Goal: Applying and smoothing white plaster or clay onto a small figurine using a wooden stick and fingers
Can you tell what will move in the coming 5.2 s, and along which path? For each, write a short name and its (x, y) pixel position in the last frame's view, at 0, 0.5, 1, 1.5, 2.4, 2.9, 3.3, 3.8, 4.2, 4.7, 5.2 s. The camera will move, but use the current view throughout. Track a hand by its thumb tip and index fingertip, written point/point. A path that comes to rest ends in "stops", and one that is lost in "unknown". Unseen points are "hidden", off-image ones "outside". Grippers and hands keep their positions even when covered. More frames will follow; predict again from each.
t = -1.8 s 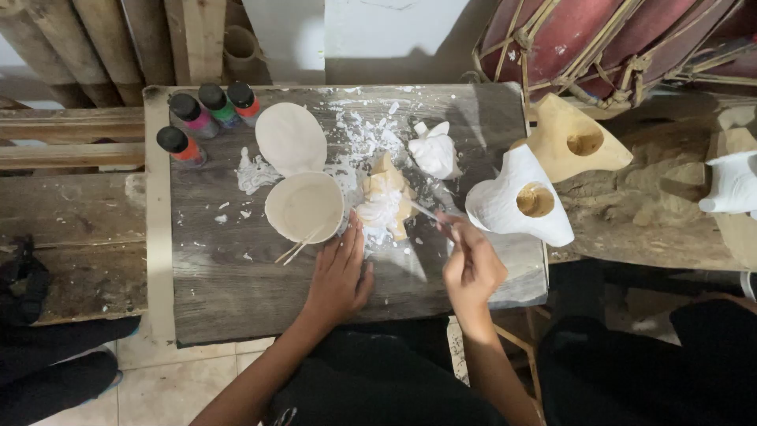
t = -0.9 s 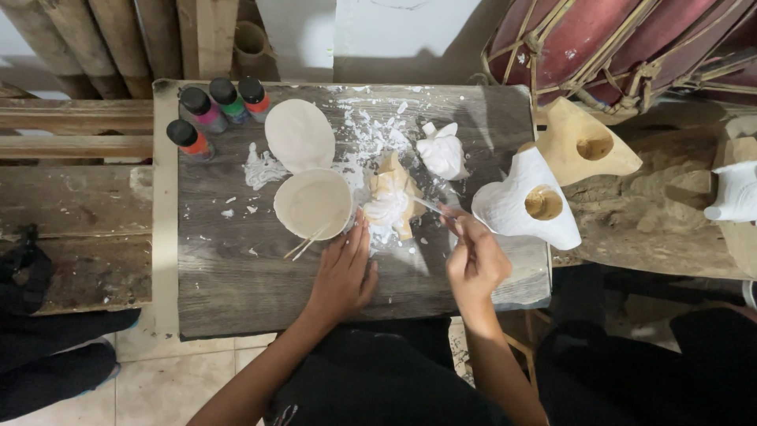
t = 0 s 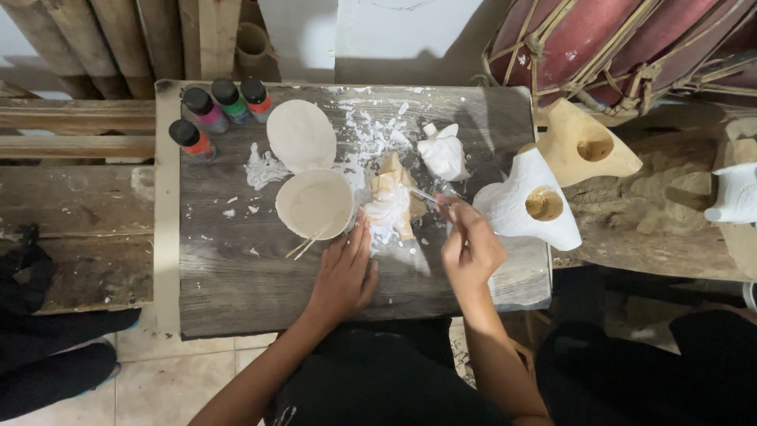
thin white paintbrush: (434, 200) (438, 208) (434, 196) (428, 202) (338, 190) (436, 196) (431, 192) (426, 193) (420, 189) (413, 198) (424, 200)
right hand: (458, 207)/(448, 209) (470, 219)/(460, 220) (464, 205)/(457, 203) (472, 207)/(465, 199) (357, 183)/(344, 192) (485, 194)/(482, 191) (452, 188)/(445, 188) (446, 192)/(438, 194) (437, 189)/(429, 189) (428, 199)/(420, 199) (444, 200)/(436, 202)

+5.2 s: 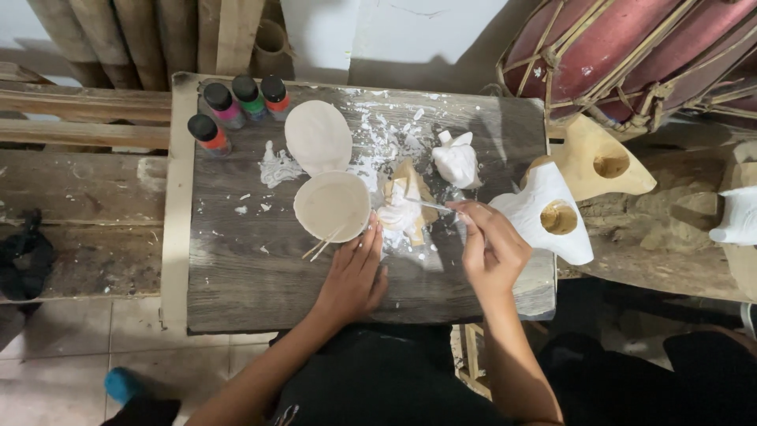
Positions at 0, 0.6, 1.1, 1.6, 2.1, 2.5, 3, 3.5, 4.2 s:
thin white paintbrush: (444, 208) (445, 200) (446, 193) (452, 199) (451, 201) (449, 185) (447, 190) (439, 223) (440, 222)
right hand: (463, 209)/(455, 210) (466, 202)/(458, 201) (460, 193)/(452, 191) (468, 201)/(462, 200) (467, 201)/(462, 200) (466, 190)/(460, 185) (458, 189)/(451, 186) (461, 227)/(456, 226) (473, 225)/(460, 219)

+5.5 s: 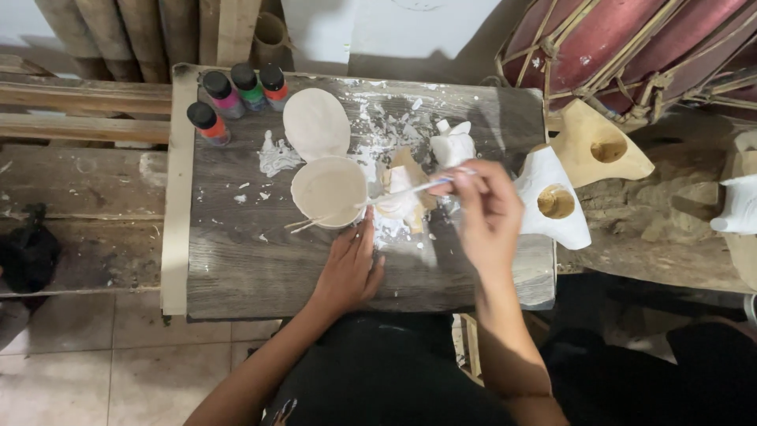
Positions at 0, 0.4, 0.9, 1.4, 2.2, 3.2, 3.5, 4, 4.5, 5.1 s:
thin white paintbrush: (420, 187) (435, 205) (433, 209) (438, 215) (434, 220) (419, 198) (424, 195) (436, 206) (448, 221) (447, 228)
right hand: (464, 173)/(457, 168) (477, 200)/(471, 197) (466, 203)/(457, 201) (466, 213)/(454, 213) (460, 217)/(450, 217) (436, 193)/(426, 192) (452, 191)/(441, 190) (478, 201)/(466, 200) (476, 219)/(466, 219) (469, 229)/(461, 228)

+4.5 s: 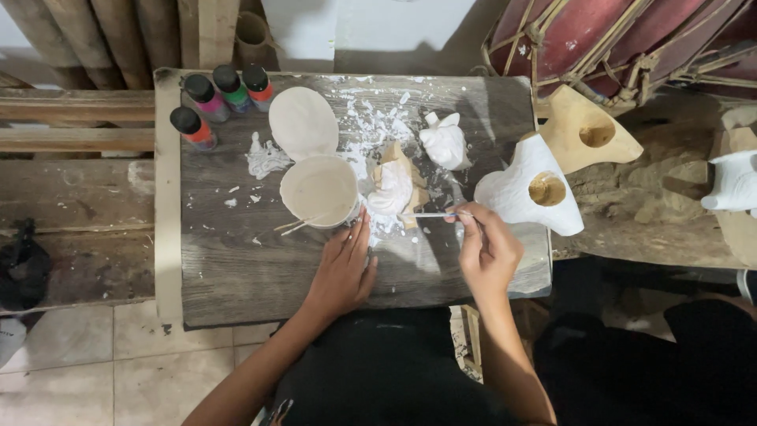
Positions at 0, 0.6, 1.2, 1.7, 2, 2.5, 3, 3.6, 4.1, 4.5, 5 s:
thin white paintbrush: (440, 214) (440, 222) (450, 216) (452, 211) (452, 213) (455, 202) (334, 179) (348, 175) (449, 185) (449, 198) (441, 166)
right hand: (468, 211)/(458, 211) (461, 221)/(454, 221) (478, 216)/(467, 215) (485, 214)/(475, 213) (485, 215)/(475, 214) (494, 206)/(486, 203) (347, 172)/(334, 174) (367, 167)/(350, 159) (505, 184)/(498, 180) (493, 199)/(486, 196) (476, 165)/(468, 162)

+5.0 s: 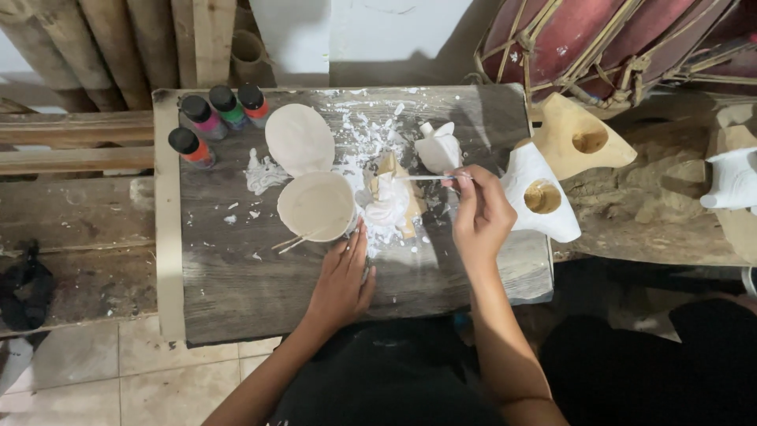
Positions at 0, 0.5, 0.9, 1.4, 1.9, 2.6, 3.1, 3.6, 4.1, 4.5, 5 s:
thin white paintbrush: (435, 178) (447, 221) (442, 198) (430, 184) (440, 218) (429, 181) (447, 227) (448, 226) (443, 228) (409, 202) (377, 206)
right hand: (469, 175)/(461, 173) (474, 222)/(464, 221) (479, 192)/(470, 191) (454, 185)/(446, 184) (466, 216)/(457, 215) (452, 179)/(443, 178) (477, 234)/(468, 233) (479, 233)/(470, 231) (463, 225)/(454, 228) (452, 203)/(450, 198) (334, 206)/(332, 206)

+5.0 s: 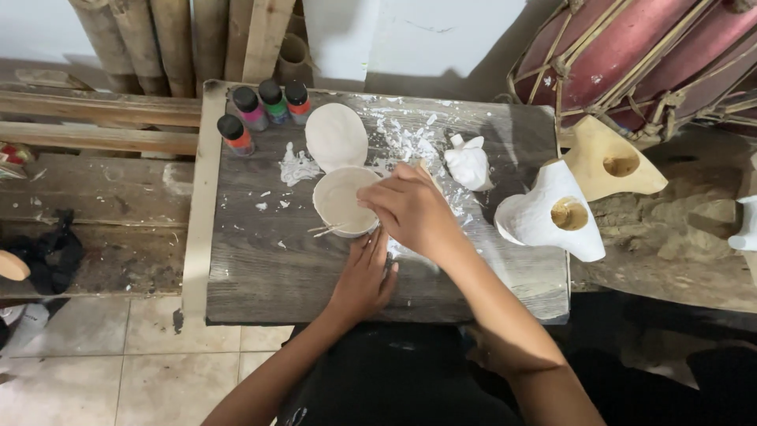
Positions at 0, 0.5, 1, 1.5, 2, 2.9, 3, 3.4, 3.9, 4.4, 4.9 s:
thin white paintbrush: (409, 203) (382, 204) (487, 210) (487, 216) (483, 236) (481, 237) (480, 243) (482, 235) (482, 236) (485, 233) (477, 206)
right hand: (367, 200)/(364, 199) (404, 201)/(394, 191) (532, 215)/(529, 212) (513, 224)/(508, 220) (509, 244)/(501, 241) (501, 244)/(492, 242) (503, 251)/(493, 251) (509, 240)/(499, 240) (505, 240)/(496, 239) (510, 236)/(500, 236) (497, 213)/(489, 211)

